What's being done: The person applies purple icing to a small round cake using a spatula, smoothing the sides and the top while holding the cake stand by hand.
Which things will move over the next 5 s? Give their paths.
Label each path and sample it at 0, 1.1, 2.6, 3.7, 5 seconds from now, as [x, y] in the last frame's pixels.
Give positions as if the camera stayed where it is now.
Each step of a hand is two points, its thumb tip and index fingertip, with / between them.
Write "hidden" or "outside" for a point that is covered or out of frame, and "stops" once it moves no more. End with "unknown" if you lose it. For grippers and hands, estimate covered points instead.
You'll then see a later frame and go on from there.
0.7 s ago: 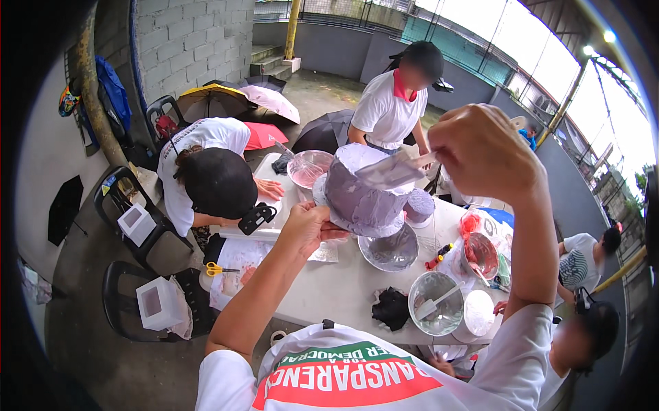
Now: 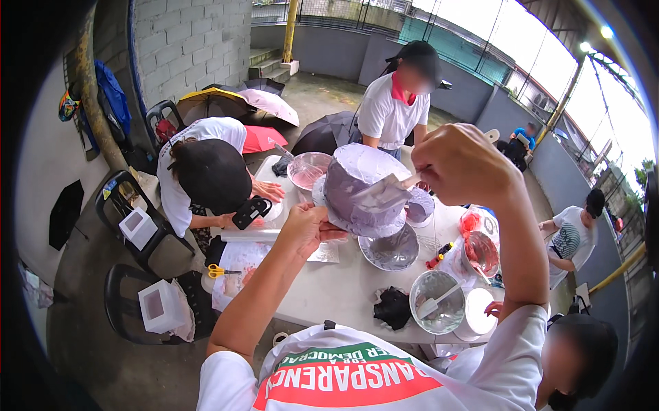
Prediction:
purple iced cake on round board: [364, 192] [362, 185] [360, 187] [361, 174] [342, 173]
icing spatula: [391, 191] [391, 205] [404, 171] [396, 176] [349, 182]
left hand: [328, 211]/[336, 209] [324, 207]/[332, 205] [321, 210]/[322, 206] [328, 200]/[335, 197] [315, 196]/[324, 193]
right hand: [439, 170]/[437, 169] [429, 191]/[429, 191] [452, 156]/[450, 154] [440, 164]/[447, 166] [392, 180]/[389, 175]

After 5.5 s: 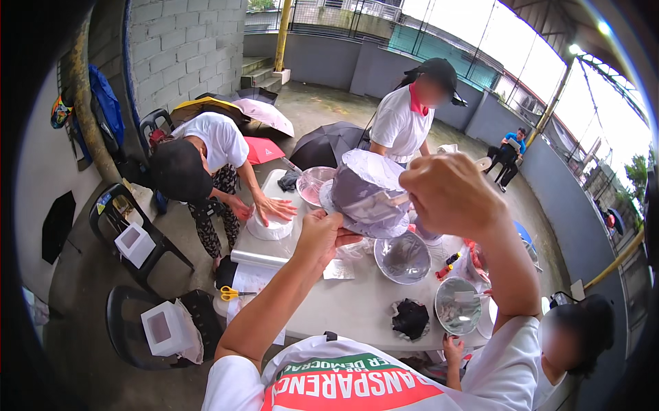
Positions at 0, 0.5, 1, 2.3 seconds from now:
icing spatula: [389, 199] [371, 190] [364, 170] [404, 191]
right hand: [422, 191]/[424, 190] [409, 180]/[411, 179] [405, 158]/[408, 160] [451, 184]/[450, 183]

